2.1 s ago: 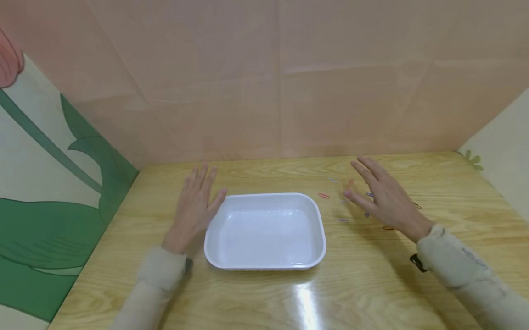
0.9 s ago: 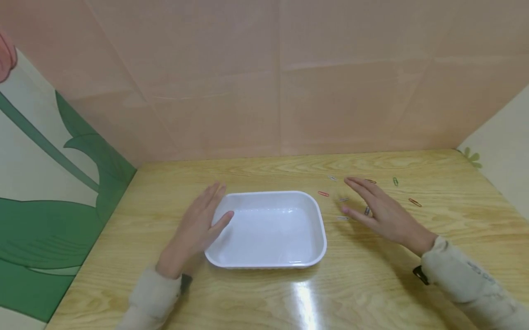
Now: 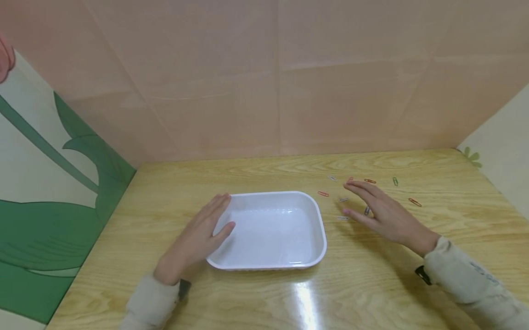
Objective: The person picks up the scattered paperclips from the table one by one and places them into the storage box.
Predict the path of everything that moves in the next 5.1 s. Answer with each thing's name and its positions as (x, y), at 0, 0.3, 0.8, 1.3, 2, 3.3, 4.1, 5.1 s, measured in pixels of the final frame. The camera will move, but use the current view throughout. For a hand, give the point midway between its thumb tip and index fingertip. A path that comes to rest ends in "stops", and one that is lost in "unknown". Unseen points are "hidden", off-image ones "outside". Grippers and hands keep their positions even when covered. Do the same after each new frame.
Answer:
pale lavender paperclip: (342, 217) (342, 217) (342, 217) (342, 217) (342, 218) (331, 205) (305, 211) (283, 223)
right hand: (354, 199) (353, 201) (352, 209) (351, 219) (351, 219) (340, 206) (315, 214) (293, 225)

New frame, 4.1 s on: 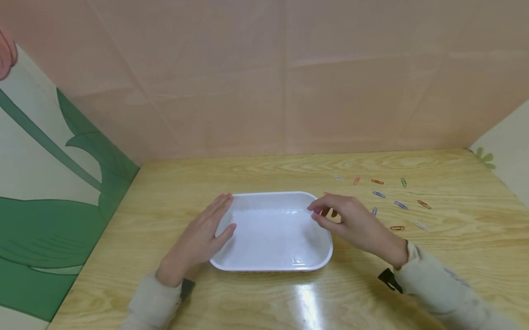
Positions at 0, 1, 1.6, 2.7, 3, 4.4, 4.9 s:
pale lavender paperclip: (311, 213) (288, 225) (283, 231) (285, 239) stops
right hand: (322, 216) (298, 227) (294, 233) (296, 239) (296, 238) (329, 224) (351, 221)

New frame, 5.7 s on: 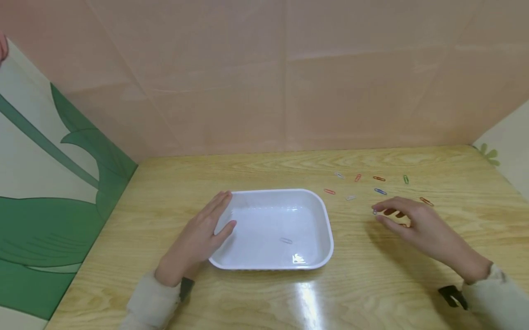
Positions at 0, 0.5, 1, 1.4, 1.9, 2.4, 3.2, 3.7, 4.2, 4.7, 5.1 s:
red paperclip: (399, 226) (399, 226) (399, 225) (399, 226) (398, 226) (394, 230) (384, 219) (372, 215) (358, 212) (340, 210) (325, 212)
right hand: (385, 214) (403, 220) (407, 227) (409, 227) (407, 229) (404, 232) (395, 223) (384, 219) (366, 215) (351, 214) (336, 216)

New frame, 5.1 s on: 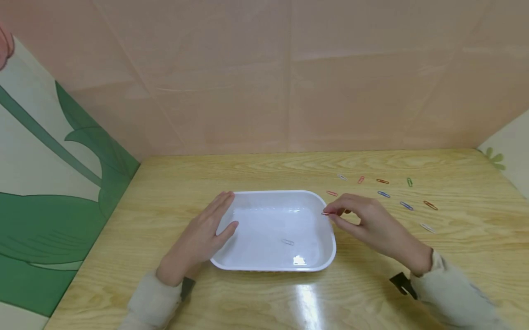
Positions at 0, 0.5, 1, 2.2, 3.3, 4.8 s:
red paperclip: (327, 214) (313, 216) (298, 224) (288, 230) (291, 233) (292, 234)
right hand: (339, 218) (324, 220) (308, 227) (297, 233) (297, 236) (326, 211)

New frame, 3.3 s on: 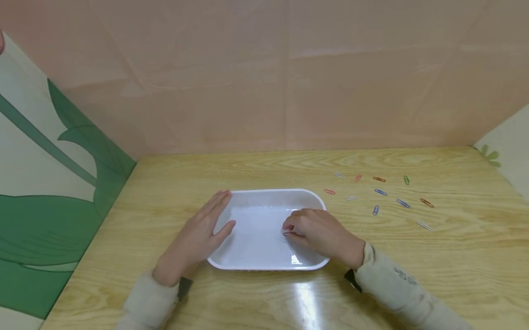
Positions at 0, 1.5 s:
right hand: (295, 235) (324, 210)

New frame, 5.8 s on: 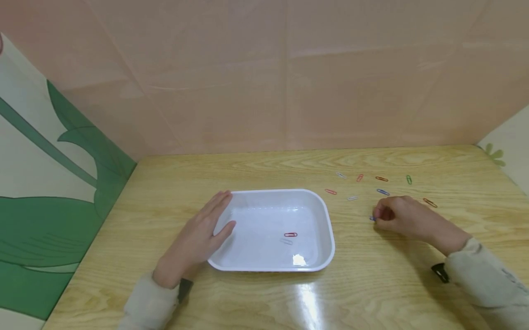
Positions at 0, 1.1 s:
blue paperclip: (374, 218) (363, 213)
right hand: (386, 222) (376, 217)

